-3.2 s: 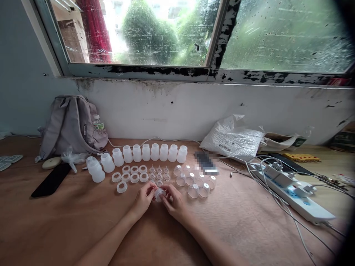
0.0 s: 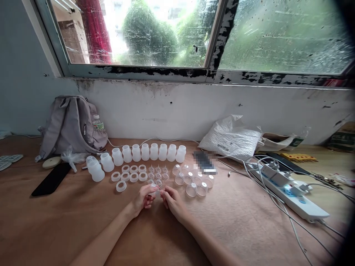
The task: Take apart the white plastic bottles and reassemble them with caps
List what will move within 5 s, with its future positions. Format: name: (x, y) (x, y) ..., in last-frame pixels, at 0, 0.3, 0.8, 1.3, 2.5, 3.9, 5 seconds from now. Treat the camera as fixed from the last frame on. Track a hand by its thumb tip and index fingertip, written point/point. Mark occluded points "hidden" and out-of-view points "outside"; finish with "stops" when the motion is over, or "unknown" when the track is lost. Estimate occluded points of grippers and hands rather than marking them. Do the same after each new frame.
white screw ring with nipple: (157, 191) (158, 187) (159, 183) (158, 184) (167, 187) (166, 190) (167, 187)
white plastic bottle: (107, 163) (107, 163) (105, 160) (124, 163) (154, 191) (153, 193) (155, 201)
left hand: (156, 188)/(159, 190) (156, 186)/(159, 184) (116, 162)/(107, 154) (124, 163)/(123, 160) (157, 199)/(156, 184) (156, 201)/(157, 185) (158, 191)/(165, 196)
right hand: (161, 190)/(163, 198) (164, 188)/(165, 195) (166, 184)/(166, 190) (166, 186)/(165, 190) (176, 185)/(174, 186) (172, 185)/(178, 194) (169, 189)/(165, 184)

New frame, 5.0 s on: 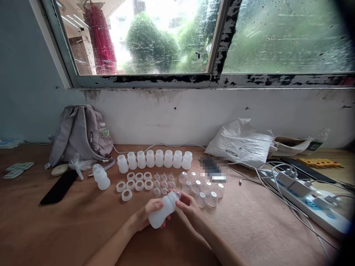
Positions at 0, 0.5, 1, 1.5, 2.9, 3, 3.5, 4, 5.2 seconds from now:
white screw ring with nipple: (174, 197) (176, 198) (175, 197) (166, 186) (176, 199) (176, 200) (173, 202) (173, 197) (144, 186)
white plastic bottle: (161, 213) (165, 212) (165, 213) (159, 197) (164, 206) (164, 207) (163, 208) (164, 201) (148, 193)
clear plastic cap: (186, 187) (186, 187) (186, 187) (185, 188) (183, 197) (182, 197) (179, 200) (179, 196) (142, 184)
left hand: (164, 202)/(172, 207) (168, 206)/(172, 210) (169, 205)/(173, 210) (164, 200)/(161, 189) (169, 213)/(168, 193) (169, 214)/(169, 194) (168, 213)/(169, 195) (164, 203)/(166, 194) (145, 182)/(144, 177)
right hand: (177, 200)/(172, 194) (177, 200)/(172, 194) (179, 199)/(173, 190) (183, 194)/(182, 179) (179, 191)/(183, 195) (179, 192)/(180, 196) (175, 195)/(173, 198) (175, 194)/(176, 187) (171, 202)/(169, 201)

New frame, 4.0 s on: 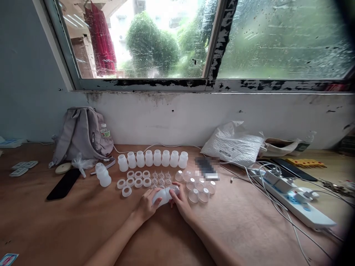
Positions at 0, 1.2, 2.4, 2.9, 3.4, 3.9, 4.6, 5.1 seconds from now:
white screw ring with nipple: (169, 193) (142, 183) (110, 163) stops
white plastic bottle: (161, 197) (146, 190) (113, 170) (114, 172) (113, 169) stops
clear plastic cap: (174, 191) (141, 180) (109, 160) stops
white screw ring: (126, 191) (126, 191) (126, 191) (126, 191) (128, 191) (156, 198) (156, 200) (160, 197)
clear silicone nipple: (162, 188) (162, 188) (162, 188) (162, 188) (161, 189) (156, 197) (156, 200) (160, 198)
left hand: (161, 198)/(163, 190) (143, 179)/(143, 174) (112, 159)/(109, 157) (115, 162)/(115, 155) (133, 192)/(131, 194) (159, 199)/(160, 194) (161, 204)/(160, 195) (156, 187)/(159, 193)
right hand: (171, 190)/(172, 184) (167, 197)/(165, 196) (166, 197)/(165, 200) (165, 195)/(164, 197) (162, 191)/(161, 190) (169, 191)/(166, 189) (167, 192)/(164, 191) (162, 195)/(163, 195)

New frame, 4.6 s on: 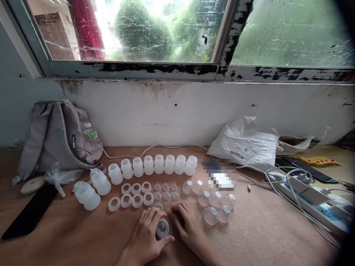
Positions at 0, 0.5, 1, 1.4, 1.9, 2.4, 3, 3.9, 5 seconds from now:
white screw ring: (162, 228) (167, 224) (179, 208) (177, 211) (176, 211) (166, 209) (165, 212) (168, 220) (176, 213)
clear silicone nipple: (162, 227) (167, 225) (180, 209) (178, 212) (177, 212) (170, 211) (170, 214) (171, 220) (182, 210)
white plastic bottle: (115, 174) (115, 174) (115, 174) (115, 174) (115, 174) (115, 174) (115, 174) (125, 186) (163, 229)
left hand: (170, 237)/(168, 222) (162, 212)/(166, 219) (180, 215)/(181, 204) (176, 223)/(179, 206) (176, 223)/(180, 210) (166, 207)/(170, 206) (161, 207)/(161, 205) (128, 195)/(125, 191) (172, 235)/(169, 214)
right hand: (176, 216)/(172, 213) (170, 222)/(172, 222) (181, 209)/(185, 209) (179, 210)/(183, 211) (178, 211)/(181, 213) (177, 213)/(174, 219) (176, 218)/(177, 224) (171, 222)/(169, 219) (187, 207)/(187, 208)

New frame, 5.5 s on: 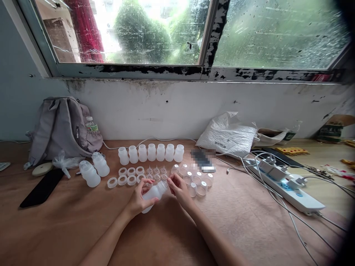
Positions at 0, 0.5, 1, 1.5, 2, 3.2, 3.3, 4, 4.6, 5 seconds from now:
clear silicone nipple: (166, 183) (165, 182) (165, 183) (165, 187) (162, 183) (169, 181) (166, 178) (169, 182) (173, 184) (172, 187)
white plastic bottle: (151, 198) (150, 200) (150, 200) (150, 204) (149, 202) (155, 192) (153, 189) (153, 193) (155, 194) (156, 198)
clear plastic cap: (191, 189) (191, 189) (191, 189) (191, 189) (191, 189) (191, 189) (191, 189) (184, 175) (175, 184) (172, 188)
left hand: (158, 199)/(152, 185) (156, 196)/(149, 186) (156, 197)/(148, 187) (156, 202)/(150, 190) (153, 193)/(147, 188) (158, 198)/(157, 182) (157, 196)/(155, 180) (157, 197)/(156, 183) (157, 200)/(158, 185) (159, 206)/(159, 190)
right hand: (168, 178)/(171, 183) (169, 178)/(170, 181) (169, 179)/(166, 180) (166, 179)/(175, 189) (163, 186)/(160, 184) (165, 184)/(162, 178) (165, 183)/(164, 175) (189, 174)/(185, 168) (178, 184)/(175, 177) (176, 187)/(173, 182)

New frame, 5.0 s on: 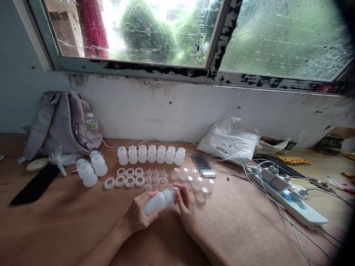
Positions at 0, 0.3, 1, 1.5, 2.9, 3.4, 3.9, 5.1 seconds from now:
white screw ring: (169, 195) (170, 194) (159, 182) (152, 190) hidden (107, 154) hidden (106, 151)
clear silicone nipple: (173, 192) (174, 191) (160, 177) (151, 183) hidden hidden hidden (105, 148)
white plastic bottle: (156, 203) (157, 202) (154, 196) (151, 202) hidden (109, 163) (110, 167) (107, 160)
clear plastic cap: (173, 193) (175, 192) (160, 178) (151, 185) hidden (107, 150) hidden (105, 148)
white screw ring: (140, 181) (140, 181) (140, 181) (140, 181) (140, 181) (140, 181) (140, 181) (144, 187)
left hand: (159, 211)/(159, 194) (161, 210)/(160, 193) (154, 201)/(154, 194) (154, 203)/(146, 182) unknown
right hand: (177, 192)/(174, 186) (177, 190)/(175, 185) (176, 192)/(179, 177) (175, 189)/(174, 183) (177, 191)/(175, 192) (177, 192)/(175, 191) (178, 191)/(175, 191) (150, 192)/(147, 188)

